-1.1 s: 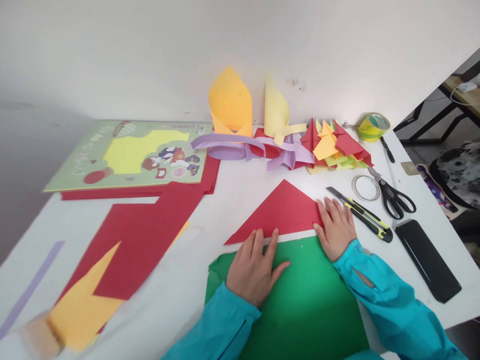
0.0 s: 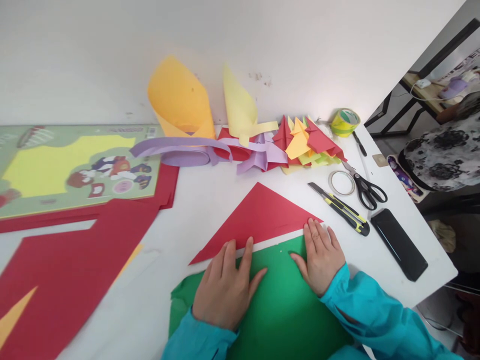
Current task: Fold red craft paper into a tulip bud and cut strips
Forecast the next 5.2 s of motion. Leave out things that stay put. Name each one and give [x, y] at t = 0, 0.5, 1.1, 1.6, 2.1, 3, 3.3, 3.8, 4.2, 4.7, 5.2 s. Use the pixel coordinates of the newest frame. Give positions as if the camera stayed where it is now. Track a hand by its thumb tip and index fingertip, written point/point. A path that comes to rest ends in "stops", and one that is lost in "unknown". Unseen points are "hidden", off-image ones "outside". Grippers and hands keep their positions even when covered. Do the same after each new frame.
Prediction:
left hand: [260, 266]/[251, 239] [260, 266]/[251, 239] [268, 264]/[268, 236] [265, 261]/[255, 240] [255, 260]/[245, 242] [264, 259]/[259, 237] [267, 261]/[271, 237] [268, 259]/[265, 236] [270, 260]/[266, 237] [270, 260]/[267, 238] [246, 261]/[232, 247]
right hand: [292, 252]/[304, 225] [291, 251]/[303, 224] [268, 267]/[273, 235] [277, 245]/[277, 235] [295, 232]/[296, 237] [262, 253]/[259, 233] [270, 244]/[269, 228] [314, 218]/[316, 220] [296, 232]/[294, 222] [276, 243]/[273, 233] [302, 227]/[301, 230]

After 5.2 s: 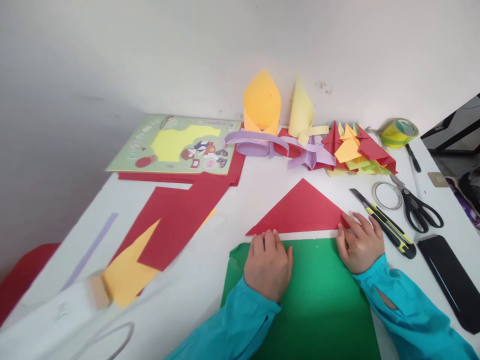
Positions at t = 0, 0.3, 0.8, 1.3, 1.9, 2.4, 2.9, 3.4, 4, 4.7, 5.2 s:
left hand: [288, 245]/[278, 230] [281, 244]/[276, 231] [273, 234]/[276, 232] [269, 239]/[273, 233] [279, 250]/[271, 233] [277, 252]/[270, 234] [279, 249]/[271, 228] [279, 249]/[276, 227] [281, 247]/[270, 226] [279, 249]/[273, 230] [278, 251]/[266, 234]
right hand: [341, 229]/[338, 231] [341, 229]/[340, 230] [327, 230]/[327, 221] [286, 240]/[283, 217] unknown

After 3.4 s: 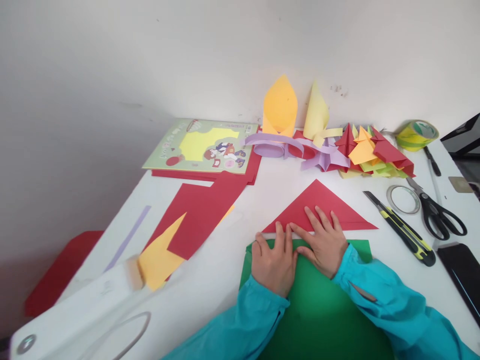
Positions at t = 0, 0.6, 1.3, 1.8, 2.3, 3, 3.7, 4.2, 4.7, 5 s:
left hand: [292, 247]/[289, 225] [294, 245]/[284, 224] [292, 247]/[286, 228] [292, 249]/[280, 232] [292, 245]/[279, 226] [306, 246]/[297, 222] [308, 246]/[297, 221] [304, 241]/[292, 217] [312, 249]/[304, 221] [312, 249]/[304, 221]
right hand: [297, 247]/[291, 222] [297, 246]/[291, 221] [296, 249]/[291, 222] [294, 253]/[291, 222] [294, 246]/[291, 219] [310, 241]/[312, 217] [359, 228]/[361, 218] [352, 227]/[359, 213] [346, 232]/[349, 217] [342, 235]/[351, 218]

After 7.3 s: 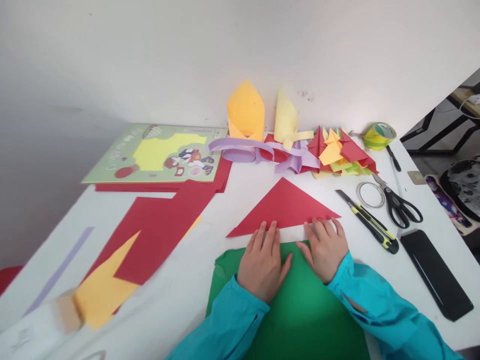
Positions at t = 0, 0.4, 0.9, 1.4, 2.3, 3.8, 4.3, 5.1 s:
left hand: [289, 251]/[280, 228] [276, 248]/[259, 230] [267, 248]/[249, 232] [276, 247]/[272, 224] [291, 251]/[290, 229] [272, 239]/[270, 226] [270, 233]/[276, 226] [273, 232]/[278, 232]
right hand: [299, 240]/[305, 222] [314, 227]/[317, 222] [317, 228]/[319, 222] [308, 232]/[316, 219] [294, 242]/[299, 217] [314, 227]/[326, 210] [304, 226]/[306, 216] [307, 215]/[302, 211]

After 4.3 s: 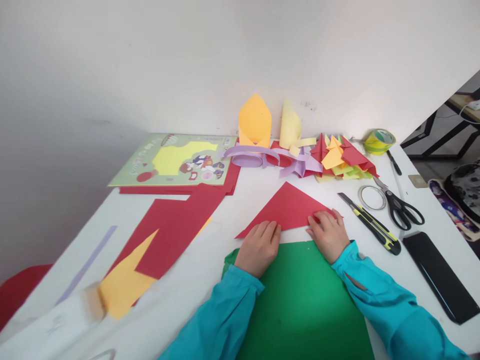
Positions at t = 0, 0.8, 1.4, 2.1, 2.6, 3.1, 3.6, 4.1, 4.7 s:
red folded paper triangle: [287, 209] [292, 205] [278, 138] [293, 149] [293, 144] [309, 131] [304, 136] [301, 136] [301, 128]
left hand: [276, 233]/[281, 227] [280, 228]/[285, 229] [288, 155]/[274, 131] [298, 169]/[282, 145] [301, 167]/[288, 149] [296, 160]/[297, 170] [303, 166]/[306, 174] [304, 163]/[309, 174] [282, 153]/[293, 153]
right hand: [308, 227]/[309, 218] [311, 215]/[305, 211] [315, 173]/[318, 154] [320, 162]/[324, 140] [315, 162]/[312, 142] [331, 156]/[343, 130] [313, 164]/[311, 162] [311, 163]/[311, 155] [332, 149]/[330, 132]

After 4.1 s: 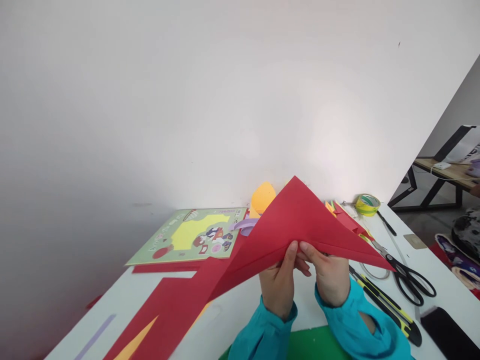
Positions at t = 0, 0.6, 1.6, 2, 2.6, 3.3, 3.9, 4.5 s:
red folded paper triangle: [295, 222] [295, 217] [301, 208] [298, 214] [301, 210] [301, 220] [307, 224] [304, 219]
left hand: [298, 244]/[303, 251] [282, 239]/[291, 234] [282, 238]/[289, 232] [281, 240]/[291, 230] [285, 243]/[290, 233] [285, 241]/[297, 233] [279, 237]/[282, 232] [270, 237]/[271, 228]
right hand: [303, 243]/[304, 234] [315, 234]/[316, 215] [321, 233]/[313, 233] [323, 227]/[308, 229] [320, 233]/[312, 232] [322, 227]/[303, 232] [324, 226]/[313, 227] [328, 224]/[321, 224]

